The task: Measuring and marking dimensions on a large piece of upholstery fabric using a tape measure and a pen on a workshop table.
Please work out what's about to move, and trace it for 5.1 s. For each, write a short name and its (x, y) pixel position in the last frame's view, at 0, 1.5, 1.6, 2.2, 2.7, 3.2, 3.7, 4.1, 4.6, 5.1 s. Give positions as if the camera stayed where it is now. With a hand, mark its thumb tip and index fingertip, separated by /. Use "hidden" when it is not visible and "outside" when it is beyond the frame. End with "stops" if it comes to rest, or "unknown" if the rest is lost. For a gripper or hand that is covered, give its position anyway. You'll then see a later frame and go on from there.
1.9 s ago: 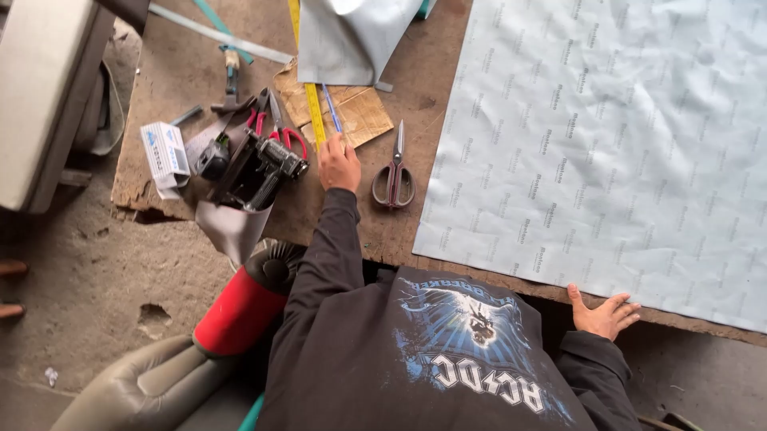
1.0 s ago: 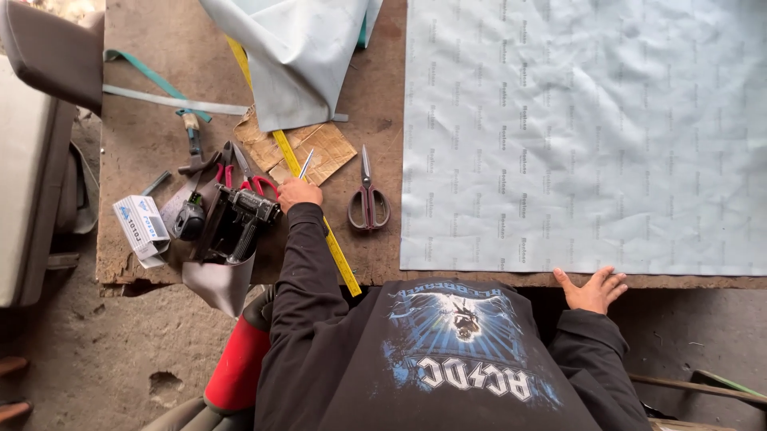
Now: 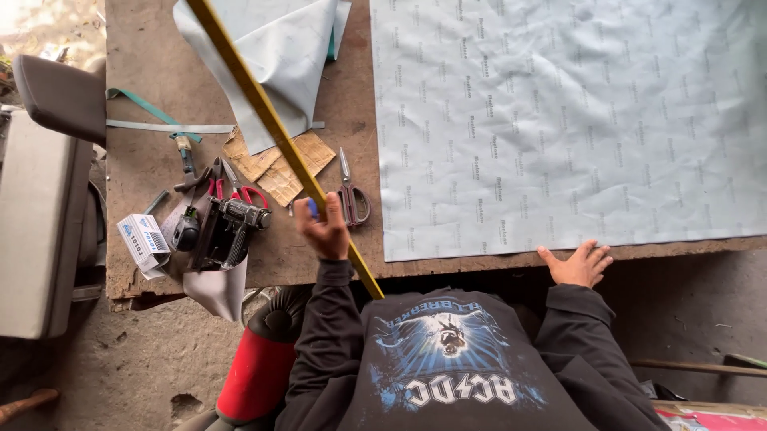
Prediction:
long yellow ruler: (270, 120) (429, 109) (431, 109) (433, 106) (439, 90) (436, 91) (430, 94) (437, 96) (433, 99) (433, 116)
blue pen: (313, 210) (408, 208) (417, 206) (437, 186) (438, 153) (441, 158) (438, 163) stops
left hand: (330, 195)/(326, 206) (403, 211)/(404, 202) (412, 207)/(416, 196) (428, 191)/(435, 175) (433, 159)/(435, 141) (435, 164)/(438, 145) (428, 168)/(433, 147) stops
right hand: (542, 246)/(595, 242) (468, 277)/(461, 285) (457, 275)/(452, 281) (433, 297)/(442, 299) (437, 280)/(430, 286) (439, 263)/(438, 275) (434, 266)/(434, 281) stops

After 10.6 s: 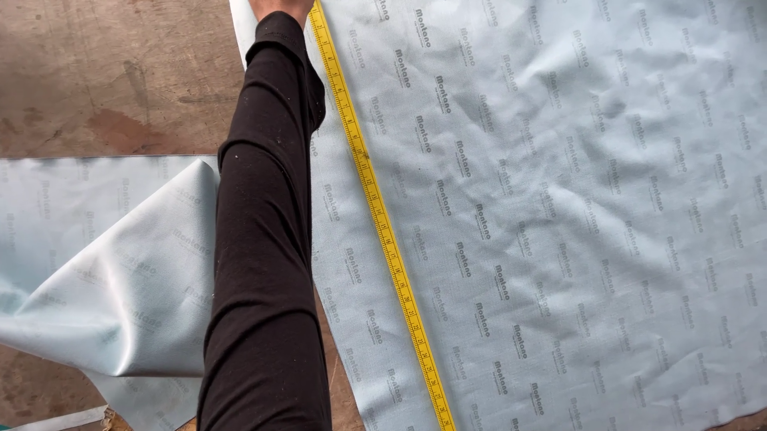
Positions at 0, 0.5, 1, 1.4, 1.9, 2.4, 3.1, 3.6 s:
long yellow ruler: hidden hidden (463, 293) (605, 223) (697, 300) (703, 295) (693, 291) (694, 302)
blue pen: hidden hidden (329, 332) (452, 427) outside outside outside outside

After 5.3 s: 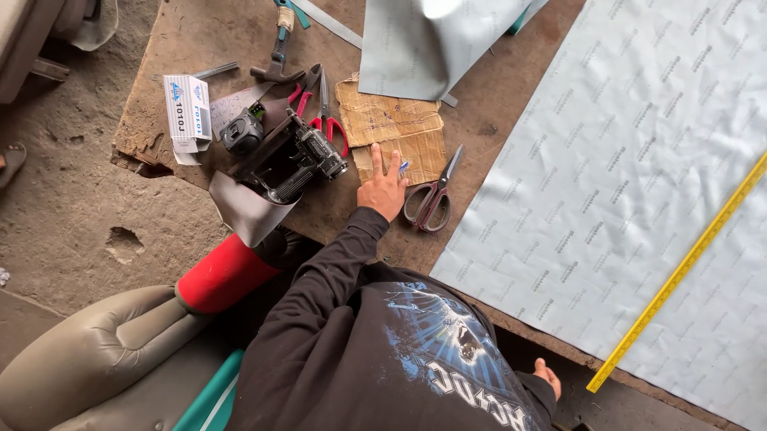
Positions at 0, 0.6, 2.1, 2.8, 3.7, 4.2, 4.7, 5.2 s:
long yellow ruler: (707, 236) (707, 236) (699, 304) (702, 247) stops
blue pen: (403, 168) (402, 174) (616, 303) (629, 302) (638, 304) stops
worn brown cardboard piece: (392, 131) (389, 138) (417, 164) stops
left hand: (407, 181)/(397, 153) (406, 189)/(396, 160) (611, 314)/(624, 301) (626, 319)/(629, 298) (635, 324)/(635, 301) (633, 320)/(633, 299) (631, 318)/(632, 301) (635, 324)/(635, 304)

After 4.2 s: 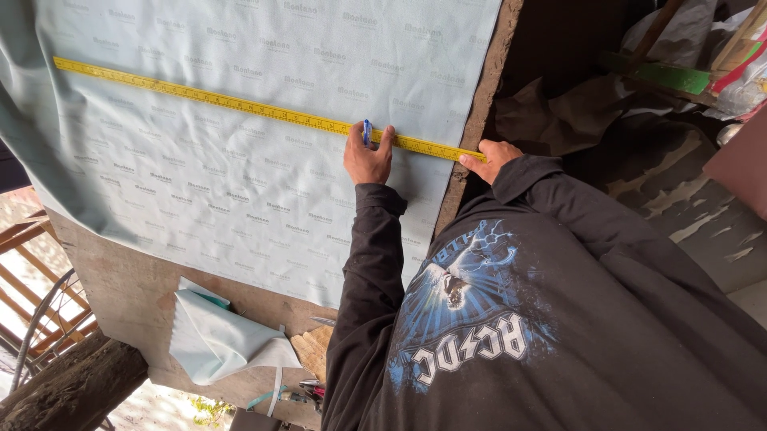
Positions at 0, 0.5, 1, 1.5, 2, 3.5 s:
long yellow ruler: (273, 113) (275, 116) (271, 116) (269, 116) (266, 117) (271, 168)
blue pen: (367, 133) (367, 134) (366, 136) (366, 134) (365, 133) (339, 277)
left hand: (390, 125)/(367, 125) (389, 128)/(370, 129) (391, 128)/(370, 129) (391, 128)/(368, 127) (389, 127)/(367, 126) (343, 269)/(346, 261)
right hand: (459, 157)/(488, 165) (459, 157)/(488, 165) (459, 158)/(488, 165) (460, 157)/(488, 165) (459, 157)/(488, 165) (463, 147)/(485, 132)

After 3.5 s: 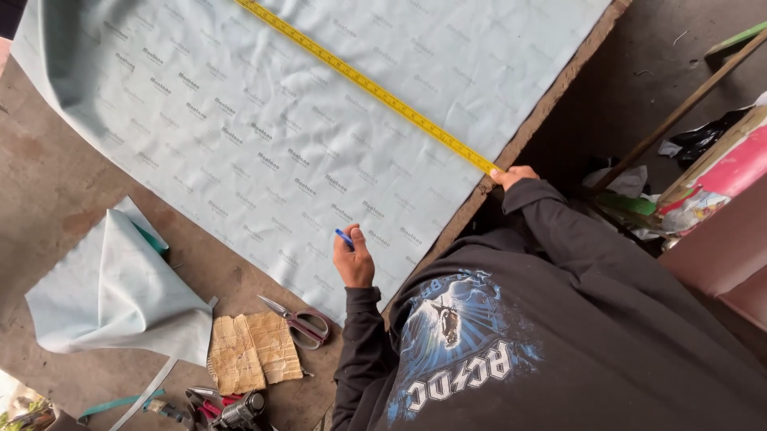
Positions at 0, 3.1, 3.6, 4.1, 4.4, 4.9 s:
long yellow ruler: (366, 84) hidden hidden (412, 87) (466, 43) (455, 19)
blue pen: (344, 238) outside (219, 260) (221, 236) (196, 232) (146, 356)
large pale blue fabric sheet: (318, 102) (318, 102) (318, 102) (355, 37) (365, 35) (339, 71)
left hand: (354, 230)/(357, 226) outside (228, 251)/(228, 256) (233, 233)/(236, 245) (205, 233)/(212, 241) (155, 356)/(158, 366)

